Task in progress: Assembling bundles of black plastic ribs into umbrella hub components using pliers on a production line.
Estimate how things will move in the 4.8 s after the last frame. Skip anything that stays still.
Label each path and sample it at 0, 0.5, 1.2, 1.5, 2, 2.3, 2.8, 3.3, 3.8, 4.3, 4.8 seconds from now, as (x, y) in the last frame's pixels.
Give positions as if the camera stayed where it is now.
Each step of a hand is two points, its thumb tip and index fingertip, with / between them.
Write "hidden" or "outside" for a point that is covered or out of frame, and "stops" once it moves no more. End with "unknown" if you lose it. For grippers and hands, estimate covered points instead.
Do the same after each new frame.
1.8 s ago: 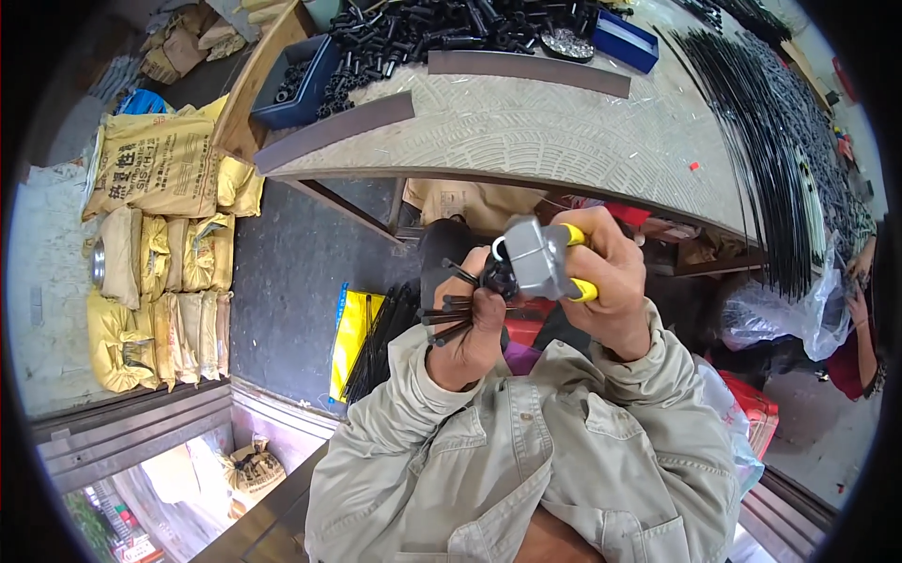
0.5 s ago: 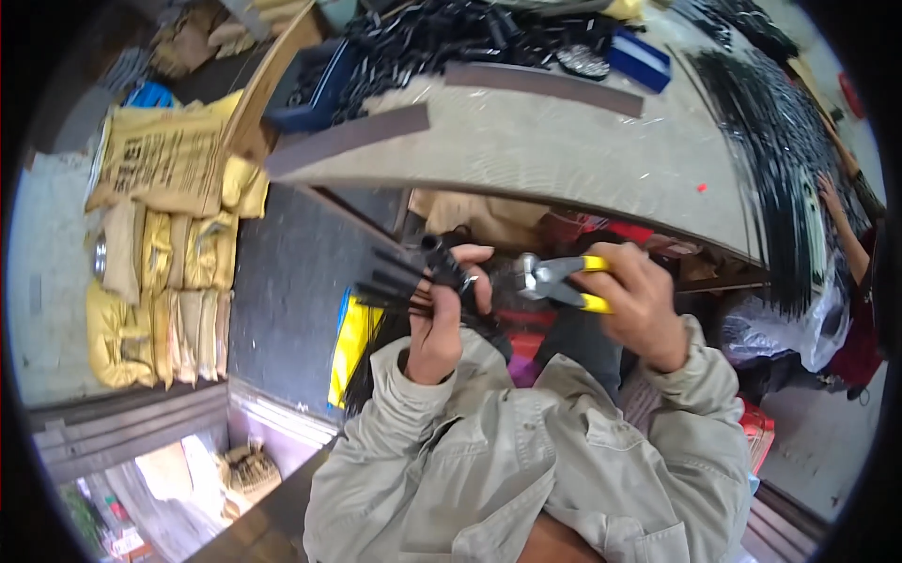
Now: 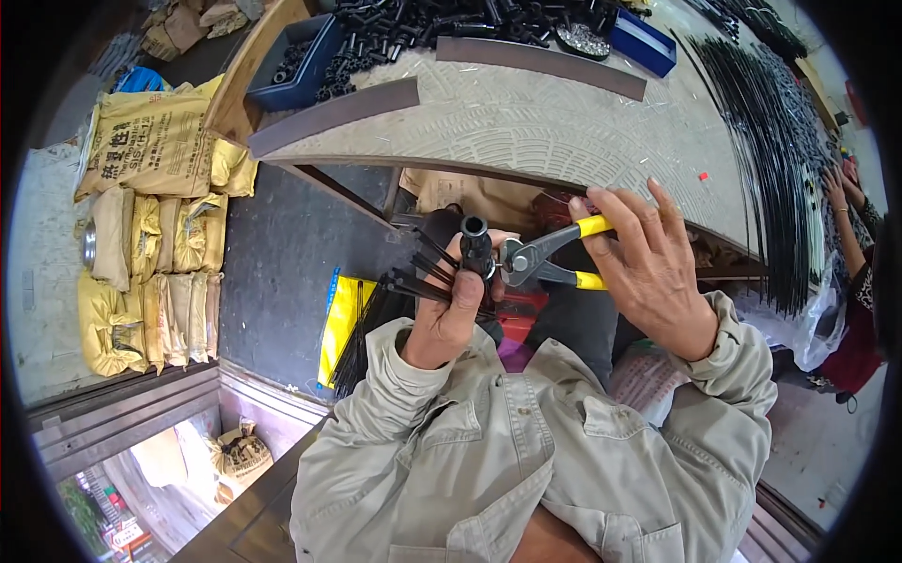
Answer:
yellow-handled pliers: (552, 258) (535, 279) (562, 293) (600, 136) (617, 137) stops
wired black rib bundle with hub: (448, 270) (438, 283) (452, 290) (491, 283) (618, 266) (686, 289) (541, 260) (537, 249) (467, 244) (484, 250) (505, 261)
left hand: (476, 276)/(509, 243) (465, 290)/(491, 245) (484, 301)/(510, 266) (508, 286)/(502, 255) (409, 213)/(448, 215) (499, 258)/(514, 288) (554, 276)/(551, 242) (521, 259)/(519, 250) (489, 266)/(480, 238) (502, 267)/(502, 241) (510, 276)/(508, 253)
right hand: (609, 253)/(585, 206) (586, 291)/(568, 270) (606, 314)/(596, 298) (612, 170)/(624, 145) (656, 285)/(644, 215) (707, 309)/(652, 287) (526, 289)/(518, 259) (538, 255)/(535, 243) (497, 196)/(484, 192) (385, 49)/(382, 49) (398, 51)/(392, 50)

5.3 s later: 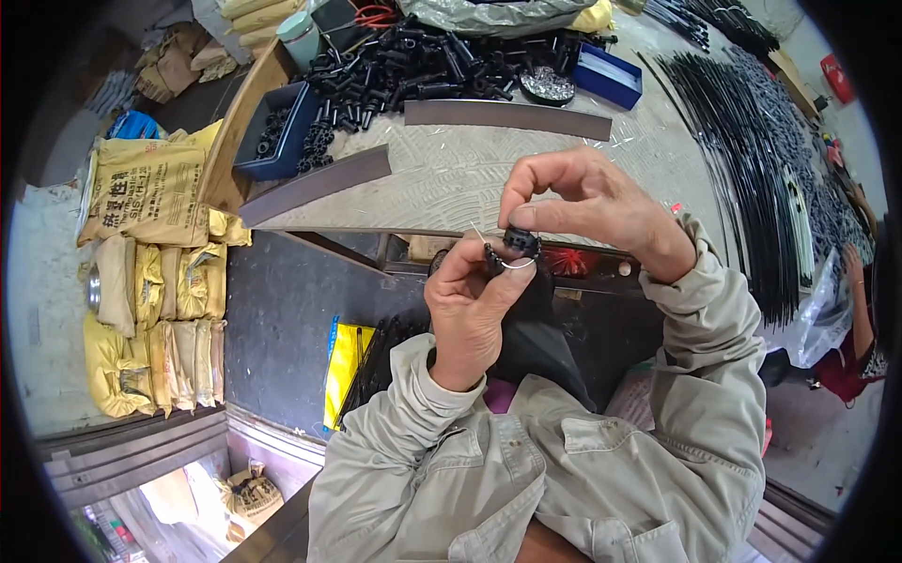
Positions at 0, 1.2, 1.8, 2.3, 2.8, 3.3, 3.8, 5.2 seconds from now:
wired black rib bundle with hub: (499, 262) (528, 261) (522, 273) (486, 314) (458, 363) (442, 342) (438, 329) (434, 341)
black plastic hub ring: (520, 239) (543, 244) (528, 247) (486, 298) (457, 356) (434, 335) (431, 320) (431, 332)
left hand: (526, 269)/(511, 252) (537, 274)/(518, 231) (530, 281)/(509, 241) (484, 328)/(473, 286) (451, 382)/(459, 346) (431, 356)/(426, 332) (422, 335)/(419, 305) (416, 349)/(462, 317)
right hand: (519, 220)/(514, 224) (556, 254)/(555, 240) (548, 265)/(551, 206) (495, 330)/(512, 306) (477, 379)/(486, 352) (449, 353)/(454, 315) (449, 340)/(449, 308) (595, 200)/(612, 187)

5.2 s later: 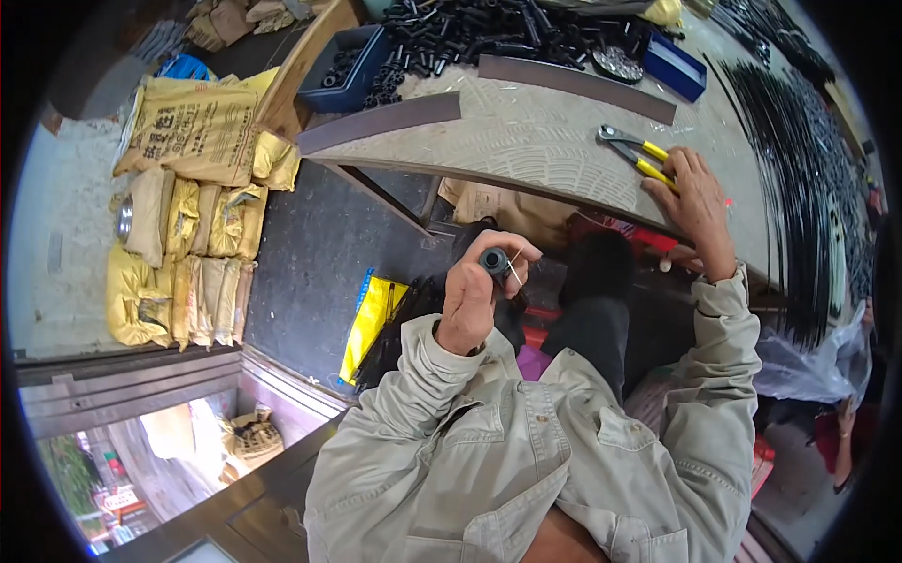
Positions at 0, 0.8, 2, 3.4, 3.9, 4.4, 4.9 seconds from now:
yellow-handled pliers: (640, 155) (560, 235) (581, 309) (571, 290) (645, 66) (605, 40) (609, 155)
wired black rib bundle with hub: (495, 270) (470, 261) (502, 320) (507, 293) (504, 274) (490, 259) (515, 242)
black plastic hub ring: (493, 260) (468, 255) (501, 318) (506, 289) (505, 272) (490, 255) (514, 237)
left hand: (478, 271)/(524, 254) (454, 265)/(495, 258) (538, 362)/(540, 291) (519, 316)/(532, 259) (504, 281)/(530, 247) (488, 261)/(520, 239) (497, 235)/(544, 233)
right hand: (657, 178)/(673, 169) (608, 191)/(566, 179) (627, 350)/(607, 296) (596, 304)/(594, 283) (634, 96)/(636, 94) (620, 64)/(623, 56) (547, 235)/(555, 235)

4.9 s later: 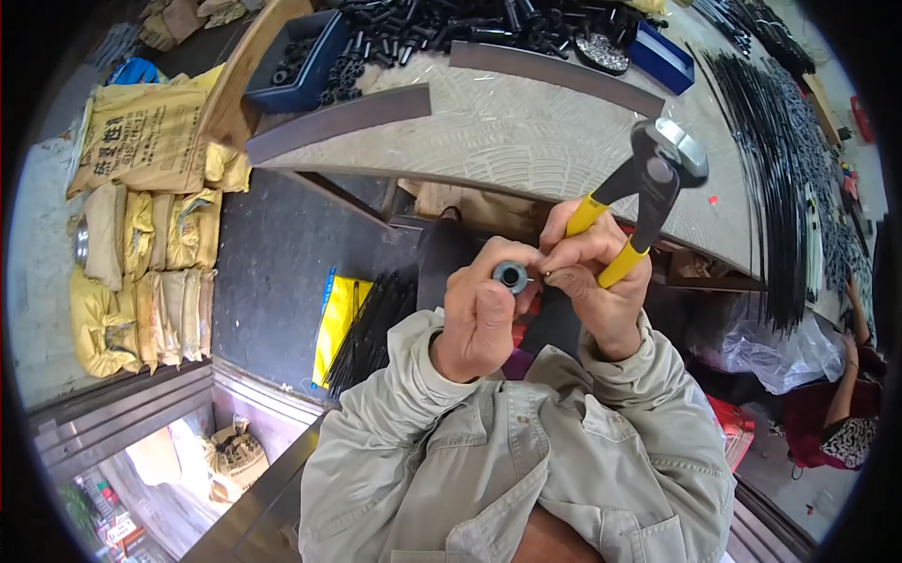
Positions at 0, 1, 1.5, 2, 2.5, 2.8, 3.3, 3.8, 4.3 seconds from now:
yellow-handled pliers: (634, 197) (619, 245) (612, 239) (551, 300) (568, 298) (559, 301) (594, 328) (673, 147) (671, 158)
wired black rib bundle with hub: (510, 281) (510, 329) (488, 324) (471, 312) (480, 319) (485, 313) (510, 331) (217, 416) hidden
black plastic hub ring: (509, 276) (511, 325) (485, 318) (469, 308) (477, 314) (484, 308) (510, 327) (147, 543) hidden
left hand: (495, 283)/(539, 264) (494, 338)/(532, 310) (466, 344)/(503, 296) (452, 325)/(500, 294) (464, 331)/(510, 280) (470, 320)/(511, 270) (509, 346)/(542, 310) outside/(115, 512) (404, 299)/(378, 270)
right hand: (546, 271)/(552, 269) (533, 329)/(543, 325) (505, 322)/(516, 310) (601, 311)/(585, 289) (634, 294)/(619, 252) (613, 310)/(600, 291) (643, 354)/(623, 350) (678, 163)/(684, 145) (734, 192)/(759, 175)

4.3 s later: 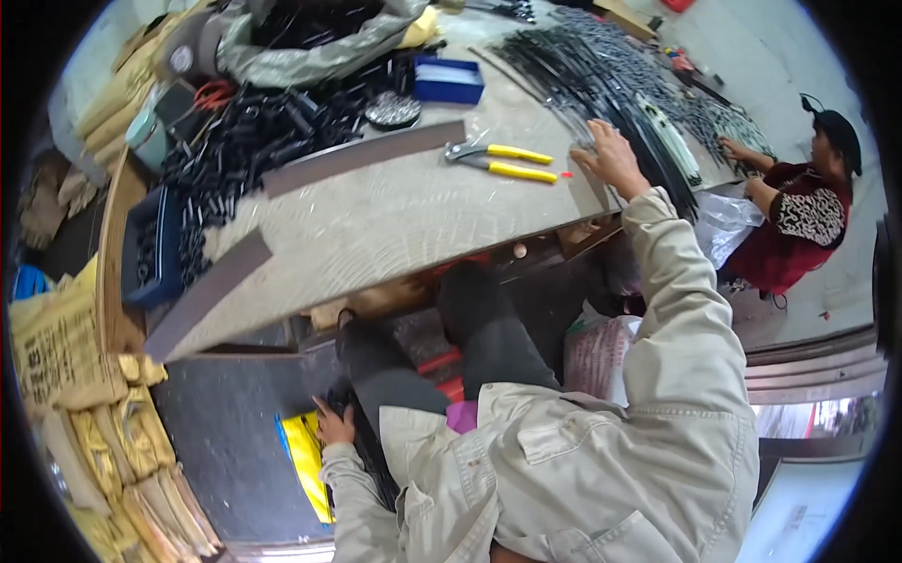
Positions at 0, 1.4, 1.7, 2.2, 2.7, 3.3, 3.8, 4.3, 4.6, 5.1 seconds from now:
bundle of loose black ribs: hidden (582, 103) (614, 24) (628, 24) outside (499, 113) (502, 106) (497, 117) (496, 124) (491, 125)
left hand: (347, 410)/(311, 396) (399, 362)/(390, 350) (398, 355)/(391, 346) (394, 359)/(387, 349) (613, 124)/(589, 101) (543, 107)/(526, 61) (531, 105)/(534, 81) (538, 127)/(530, 81) (516, 103)/(529, 85) (520, 94)/(511, 72)
right hand: (577, 151)/(592, 122) (597, 117)/(598, 116) (617, 56)/(622, 61) (618, 41)/(621, 43) (583, 51)/(582, 27) (523, 203)/(492, 190) (542, 175)/(520, 172) (512, 180)/(492, 176) (519, 167)/(505, 167) (532, 167)/(526, 172)

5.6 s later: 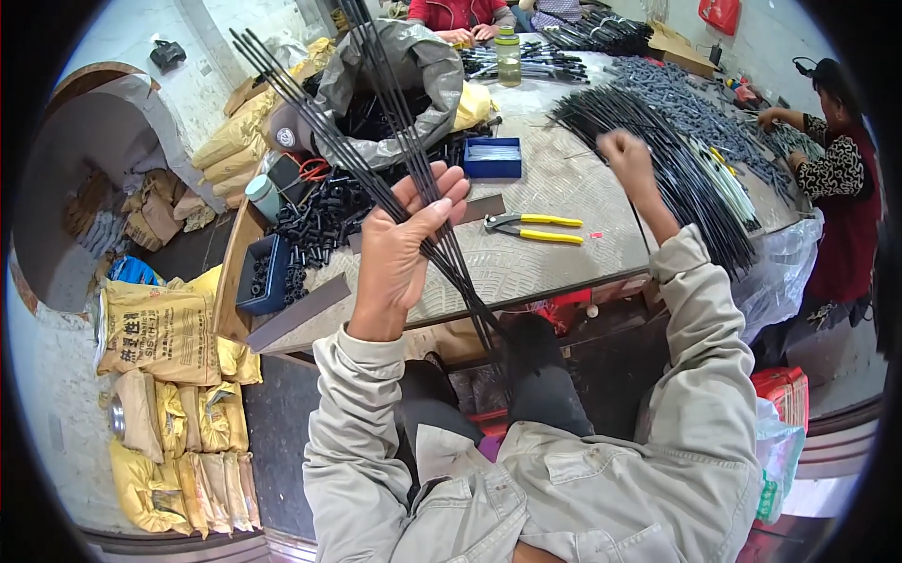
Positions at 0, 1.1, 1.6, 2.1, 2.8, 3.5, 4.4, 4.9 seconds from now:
bundle of loose black ribs: (419, 218) (421, 260) (410, 277) (419, 298) (434, 287) (439, 300) stops
left hand: (448, 199)/(441, 169) (425, 231)/(418, 193) (399, 235)/(405, 220) (419, 360)/(415, 281) (433, 313)/(448, 274) (432, 314)/(449, 273) (426, 306)/(445, 277) (424, 306)/(446, 276)
right hand: (601, 141)/(605, 148) (456, 330)/(432, 333) (451, 331)/(429, 339) (448, 374)/(437, 373) (482, 173)/(477, 170) (465, 181)/(462, 178) (472, 202)/(457, 200) (464, 198)/(455, 197)

